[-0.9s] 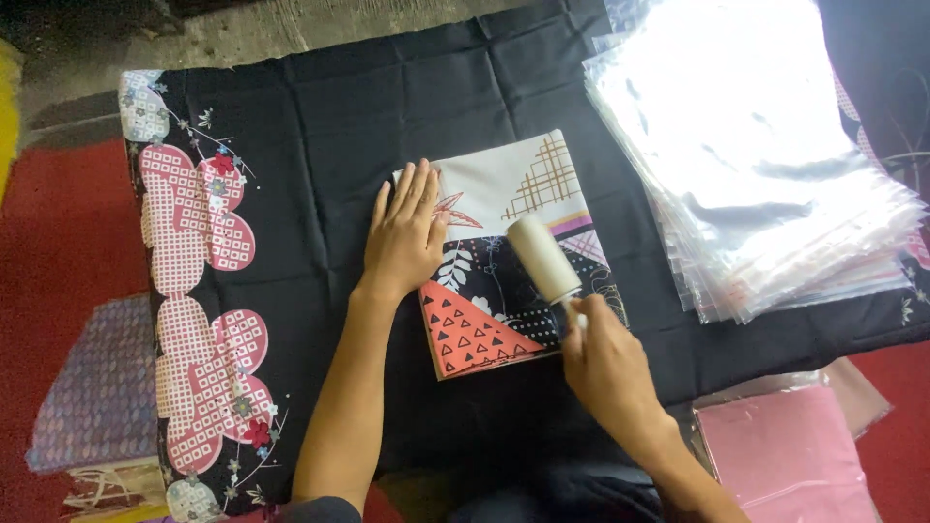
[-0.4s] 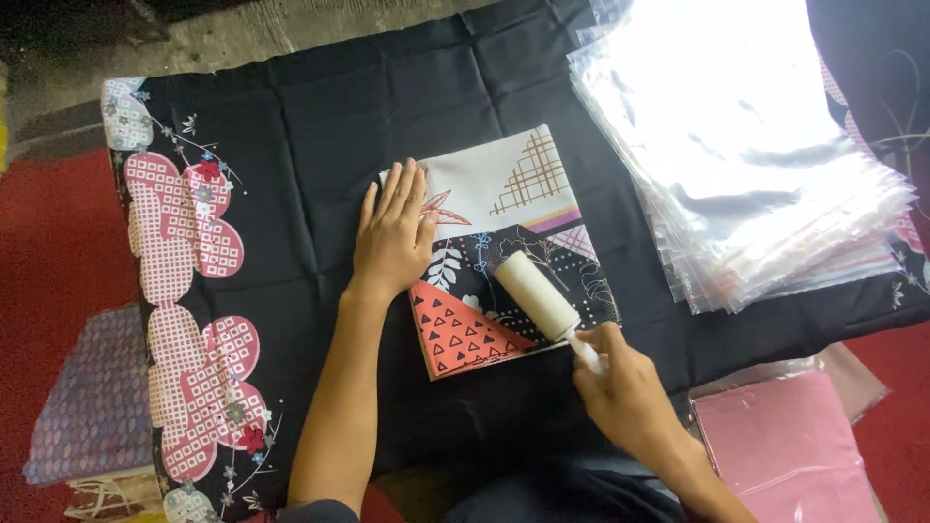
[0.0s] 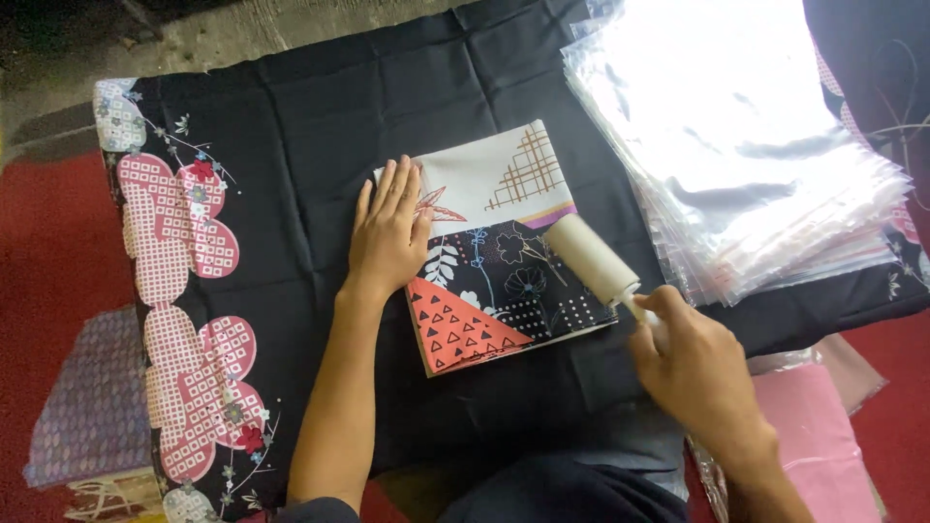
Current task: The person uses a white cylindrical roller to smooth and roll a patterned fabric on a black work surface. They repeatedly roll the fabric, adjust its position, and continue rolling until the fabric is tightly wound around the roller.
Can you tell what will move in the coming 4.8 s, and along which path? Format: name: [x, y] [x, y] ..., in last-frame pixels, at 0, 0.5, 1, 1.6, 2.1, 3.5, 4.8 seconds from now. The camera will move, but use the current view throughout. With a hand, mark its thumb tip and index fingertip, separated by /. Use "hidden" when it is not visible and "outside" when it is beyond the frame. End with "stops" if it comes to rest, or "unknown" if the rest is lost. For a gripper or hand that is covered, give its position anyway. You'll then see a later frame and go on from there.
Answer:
white lint roller: [597, 266] [569, 284] [567, 289] [517, 298] [475, 306] [502, 151] [500, 341]
left hand: [427, 212]/[415, 166] [429, 211]/[415, 166] [427, 212]/[415, 167] [425, 211]/[419, 191] [397, 196]/[414, 185] [420, 209]/[406, 171] [422, 210]/[405, 169]
right hand: [640, 331]/[644, 307] [606, 347]/[608, 324] [599, 351]/[605, 336] [561, 360]/[562, 340] [533, 353]/[525, 337] [526, 209]/[532, 197] [553, 395]/[552, 378]

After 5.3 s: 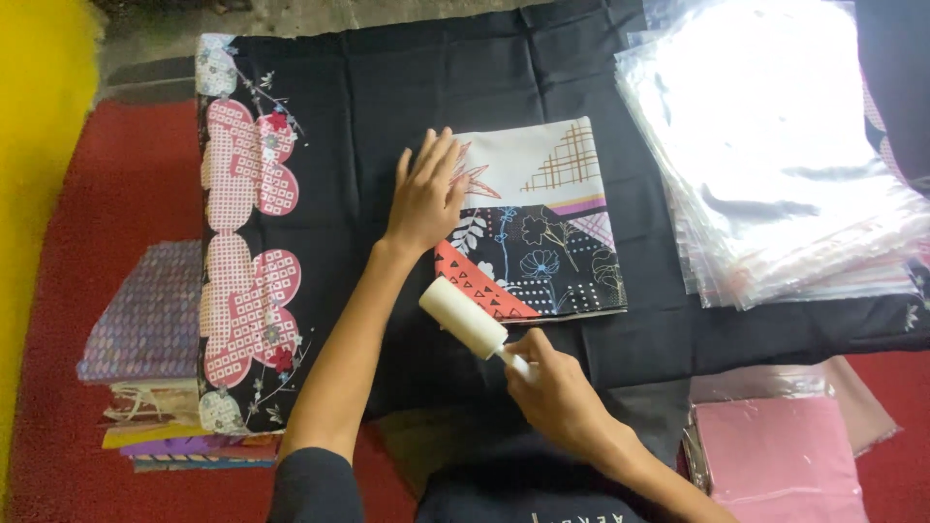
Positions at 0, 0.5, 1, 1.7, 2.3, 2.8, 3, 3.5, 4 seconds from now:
white lint roller: [469, 323] [625, 278] [615, 234] [747, 213] [891, 202] [919, 152] [847, 132] [751, 116] [751, 116]
folded patterned fabric: [525, 224] [525, 224] [521, 224] [530, 247] [521, 250] stops
clear plastic bag: hidden hidden hidden hidden [765, 100] [761, 81] [727, 77] [511, 87] [505, 90]
left hand: [463, 178]/[459, 141] [494, 243]/[478, 192] [457, 306]/[432, 263] [605, 289]/[601, 268] [775, 247]/[754, 239] [659, 186]/[662, 182] [584, 149]/[585, 156] [449, 148]/[454, 142] [464, 164]/[463, 164]
right hand: [510, 373]/[515, 356] [633, 339]/[648, 326] [613, 290]/[632, 285] [728, 288]/[756, 269] [842, 279]/[868, 262] [862, 232]/[890, 212] [814, 207]/[833, 183] [654, 165]/[696, 126] [549, 159]/[555, 149]

